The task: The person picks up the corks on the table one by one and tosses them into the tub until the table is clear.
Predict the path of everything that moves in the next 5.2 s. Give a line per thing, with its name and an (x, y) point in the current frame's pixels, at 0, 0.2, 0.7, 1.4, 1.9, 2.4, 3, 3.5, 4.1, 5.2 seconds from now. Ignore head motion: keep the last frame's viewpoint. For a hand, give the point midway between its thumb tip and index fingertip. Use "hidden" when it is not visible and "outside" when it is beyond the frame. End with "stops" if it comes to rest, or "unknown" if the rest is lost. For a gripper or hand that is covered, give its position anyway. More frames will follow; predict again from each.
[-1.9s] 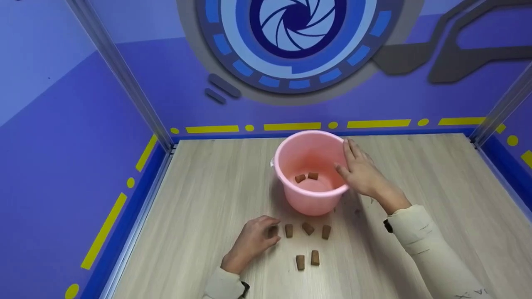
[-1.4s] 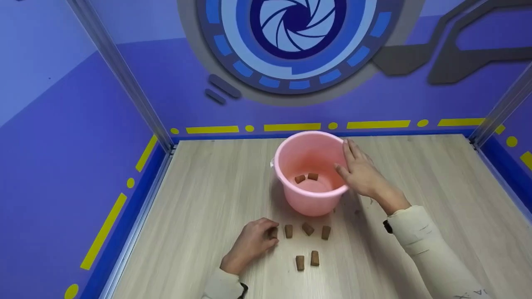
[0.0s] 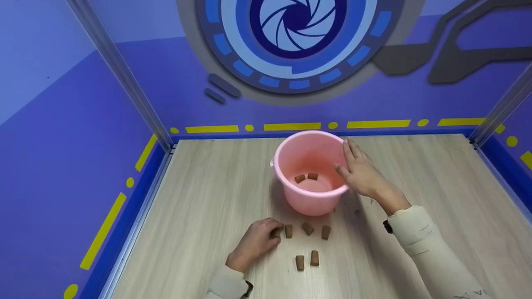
brown cork: (275, 233) (275, 233) (275, 231) (276, 225) (278, 219) (281, 212) (284, 201) (284, 198) (289, 189) (298, 181)
left hand: (284, 235) (283, 234) (283, 233) (283, 227) (285, 220) (288, 213) (290, 202) (290, 198) (296, 190) (307, 183)

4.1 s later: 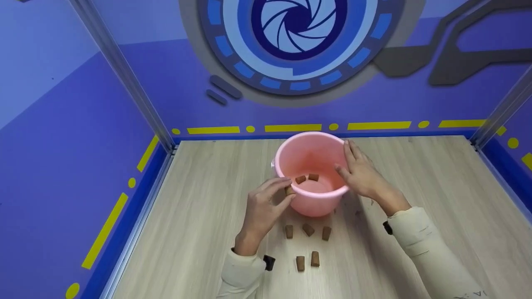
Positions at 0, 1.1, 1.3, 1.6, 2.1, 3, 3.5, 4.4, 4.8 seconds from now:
brown cork: (289, 190) (299, 182) (299, 182) (300, 182) (302, 181) hidden hidden hidden hidden
left hand: (296, 191) (307, 183) (307, 183) (308, 182) (309, 181) (308, 183) (304, 186) (291, 196) (288, 201)

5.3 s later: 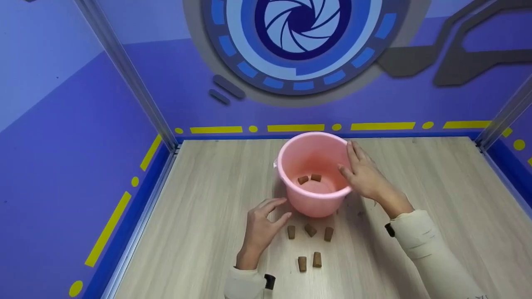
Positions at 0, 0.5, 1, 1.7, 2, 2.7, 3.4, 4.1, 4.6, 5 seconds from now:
left hand: (292, 210) (294, 216) (296, 220) (300, 225) (299, 227) (300, 230) (299, 232) stops

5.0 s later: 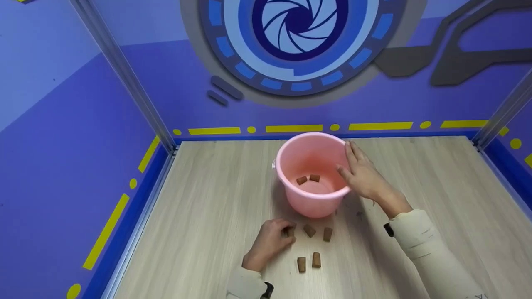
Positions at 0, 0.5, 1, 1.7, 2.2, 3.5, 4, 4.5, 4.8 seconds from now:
brown cork: (290, 232) (289, 231) (289, 226) (286, 217) (284, 210) (282, 194) (287, 187) (294, 185) (296, 184)
left hand: (296, 236) (296, 236) (295, 231) (293, 220) (291, 212) (289, 195) (294, 188) (300, 186) (302, 184)

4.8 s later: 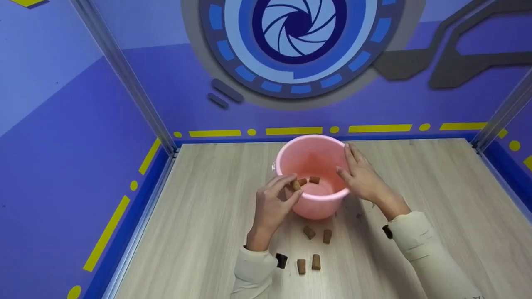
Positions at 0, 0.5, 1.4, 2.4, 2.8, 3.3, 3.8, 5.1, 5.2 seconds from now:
brown cork: (296, 185) (298, 183) (299, 182) (332, 192) stops
left hand: (302, 186) (305, 185) (306, 183) (306, 184) (306, 185) (302, 190) (299, 199) (301, 219) (301, 222)

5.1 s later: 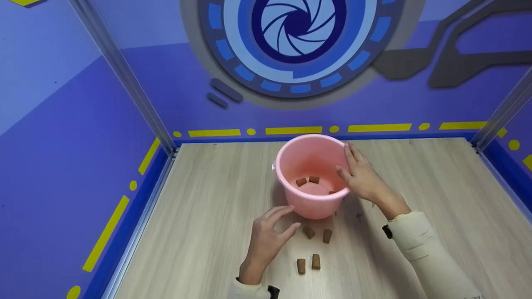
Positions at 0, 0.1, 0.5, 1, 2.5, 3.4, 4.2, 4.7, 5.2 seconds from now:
left hand: (301, 219) (301, 221) (305, 231) (308, 243) (311, 261) (308, 269) (308, 269) (308, 268) (308, 261)

